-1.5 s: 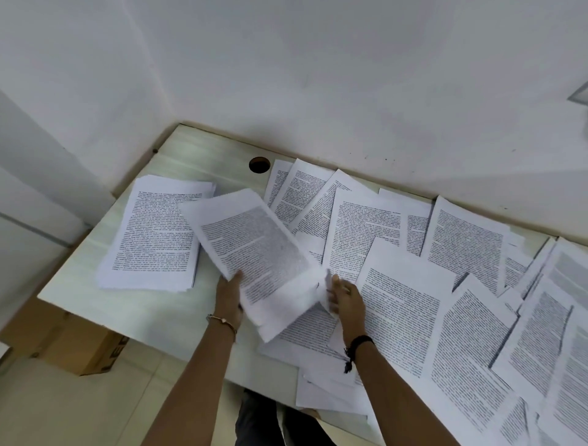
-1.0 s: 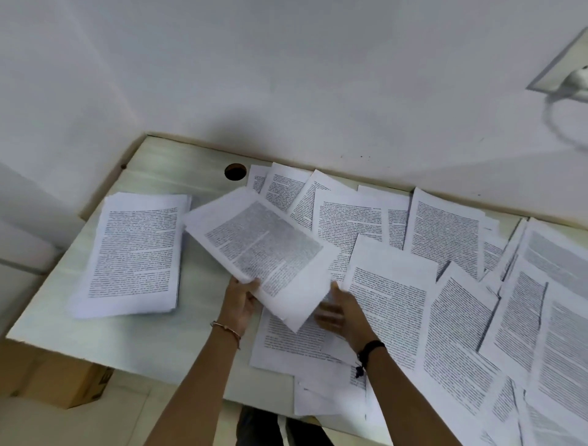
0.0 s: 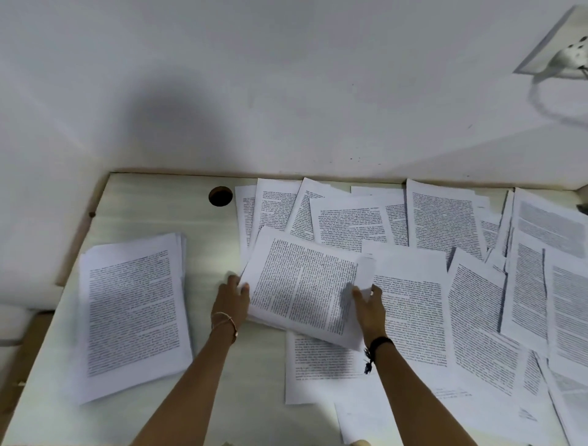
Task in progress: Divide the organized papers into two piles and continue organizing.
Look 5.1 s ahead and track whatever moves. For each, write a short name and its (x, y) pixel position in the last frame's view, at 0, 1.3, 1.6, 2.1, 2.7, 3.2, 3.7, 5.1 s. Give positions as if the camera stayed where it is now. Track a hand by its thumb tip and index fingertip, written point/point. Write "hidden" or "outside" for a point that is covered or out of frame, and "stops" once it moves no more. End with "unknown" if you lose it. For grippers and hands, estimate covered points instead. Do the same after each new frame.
bundle of printed sheets: (305, 285) (319, 261) (330, 253) (353, 259) (318, 258) (248, 285) (241, 276) (283, 275)
small bunch of printed sheets: (277, 210) (277, 210) (272, 226) (302, 222) (244, 243) hidden hidden hidden
left hand: (245, 284)/(239, 280) (260, 253)/(259, 249) (254, 231)/(253, 237) (302, 238)/(296, 229) (220, 250)/(221, 246) (203, 285)/(211, 287) (208, 287)/(199, 271) (289, 333)/(288, 319)
right hand: (357, 288)/(367, 286) (350, 266)/(357, 259) (361, 259)/(365, 252) (376, 272)/(383, 267) (347, 270)/(354, 261) (287, 276)/(294, 256) (285, 273)/(286, 273) (297, 303)/(305, 300)

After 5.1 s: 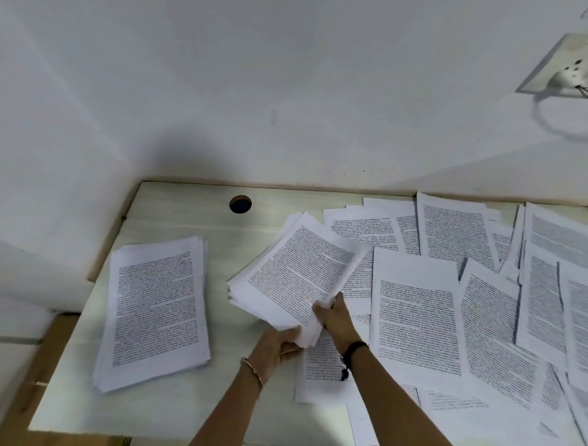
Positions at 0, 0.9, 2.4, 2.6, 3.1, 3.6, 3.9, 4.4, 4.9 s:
thick stack of printed papers: (154, 311) (154, 311) (154, 311) (154, 311) (154, 311) (171, 304) (213, 278) (246, 263) (245, 265)
bundle of printed sheets: (299, 276) (298, 287) (268, 286) (218, 275) (155, 305) hidden hidden hidden hidden
left hand: (304, 330)/(303, 319) (261, 316)/(257, 326) (226, 302)/(229, 286) (172, 299)/(174, 282) (103, 339)/(97, 319) (124, 338)/(129, 329) (172, 306)/(173, 293) (208, 289)/(193, 273) (310, 321)/(315, 309)
right hand: (312, 304)/(319, 302) (338, 313)/(341, 305) (300, 267)/(306, 260) (258, 292)/(254, 280) (200, 316)/(199, 300) (208, 321)/(203, 316) (253, 302)/(250, 292) (284, 291)/(288, 283) (411, 332)/(419, 316)

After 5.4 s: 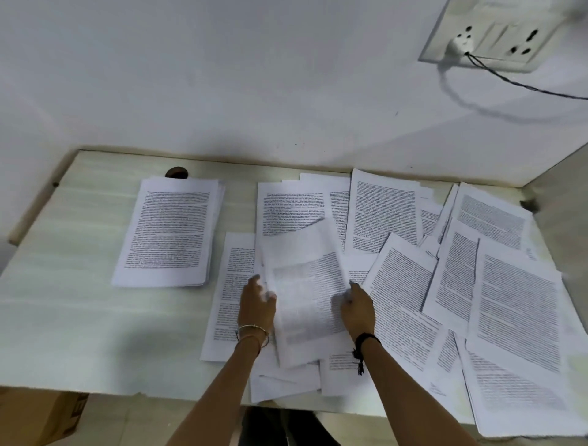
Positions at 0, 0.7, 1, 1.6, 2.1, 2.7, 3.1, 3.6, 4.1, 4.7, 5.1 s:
bundle of sheets with half-printed top page: (308, 292) (290, 247) (289, 234) (319, 266) (321, 287) (264, 305) (272, 317) (305, 321) (263, 300) (264, 305) (265, 298)
left hand: (274, 294)/(261, 277) (257, 252)/(252, 239) (262, 237)/(251, 225) (266, 259)/(273, 262) (260, 285)/(265, 288) (246, 295)/(222, 291) (246, 314)/(240, 308) (299, 315)/(286, 310) (244, 303)/(235, 292) (216, 297)/(217, 298) (218, 289)/(217, 286)
right hand: (346, 297)/(351, 282) (318, 249)/(338, 236) (317, 247)/(334, 235) (348, 270)/(350, 271) (355, 288)/(355, 289) (297, 313)/(305, 285) (319, 295)/(325, 288) (343, 298)/(346, 289) (350, 291)/(350, 282) (312, 293)/(323, 272) (308, 273)/(313, 253)

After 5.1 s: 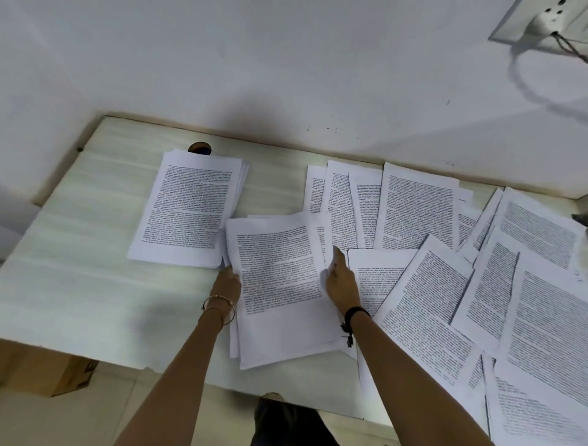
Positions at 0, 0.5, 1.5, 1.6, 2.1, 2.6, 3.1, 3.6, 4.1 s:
bundle of sheets with half-printed top page: (280, 288) (282, 271) (297, 238) (300, 238) (321, 234) (300, 221) (290, 231) (286, 244) (223, 205)
left hand: (233, 274)/(232, 270) (242, 254)/(229, 236) (280, 253)/(259, 253) (280, 250)/(259, 251) (269, 231)/(257, 222) (284, 237)/(278, 232) (256, 249)/(250, 240) (244, 256)/(243, 238) (177, 221)/(175, 203)
right hand: (328, 268)/(335, 248) (327, 251)/(328, 237) (338, 241)/(348, 250) (336, 250)/(349, 255) (367, 248)/(379, 252) (322, 263)/(325, 256) (340, 250)/(339, 265) (327, 248)/(330, 236) (266, 215)/(267, 204)

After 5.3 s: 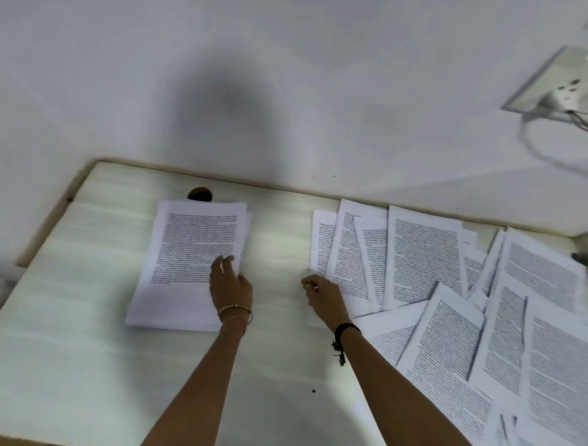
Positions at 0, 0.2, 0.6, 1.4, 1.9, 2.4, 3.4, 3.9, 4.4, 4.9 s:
loose bundle of printed sheets: (446, 359) (446, 359) (436, 361) (417, 365) (453, 369) (466, 373) (466, 367) stops
left hand: (237, 276)/(231, 259) (299, 286)/(303, 277) (384, 338)/(372, 321) (389, 342)/(380, 310) (437, 329)/(423, 308) (433, 335)/(453, 325) (430, 321)/(439, 318) (435, 331)/(438, 327) (439, 340)/(438, 330) (437, 336)/(438, 331)
right hand: (310, 289)/(301, 286) (369, 297)/(362, 287) (416, 334)/(440, 316) (495, 345)/(493, 337) (481, 357)/(484, 336) (504, 365)/(523, 339) (509, 334)/(502, 315) (507, 335)/(521, 320) (496, 339)/(511, 317) (501, 322)/(505, 311)

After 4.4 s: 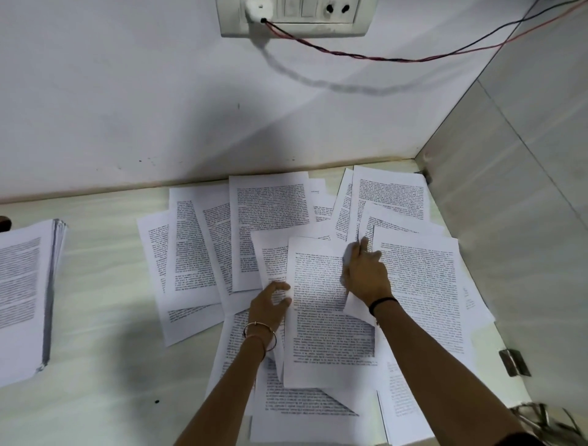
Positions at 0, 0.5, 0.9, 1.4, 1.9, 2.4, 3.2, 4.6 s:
loose bundle of printed sheets: (326, 313) (326, 312) (329, 312) (311, 311) (286, 311) (254, 313) (233, 283) (255, 278)
single printed sheet: (423, 296) (423, 296) (416, 301) (418, 350) stops
left hand: (288, 298)/(287, 288) (285, 295)/(288, 289) (284, 300)/(291, 289) (217, 276)/(228, 279) (236, 289)/(223, 282) (228, 291)/(213, 282) (234, 309)/(229, 303) (180, 285)/(182, 288)
right hand: (349, 277)/(360, 251) (346, 260)/(352, 246) (369, 265)/(364, 242) (237, 293)/(234, 264) (319, 288)/(333, 273) (285, 286)/(296, 264) (280, 296)/(287, 281) (316, 281)/(314, 278)

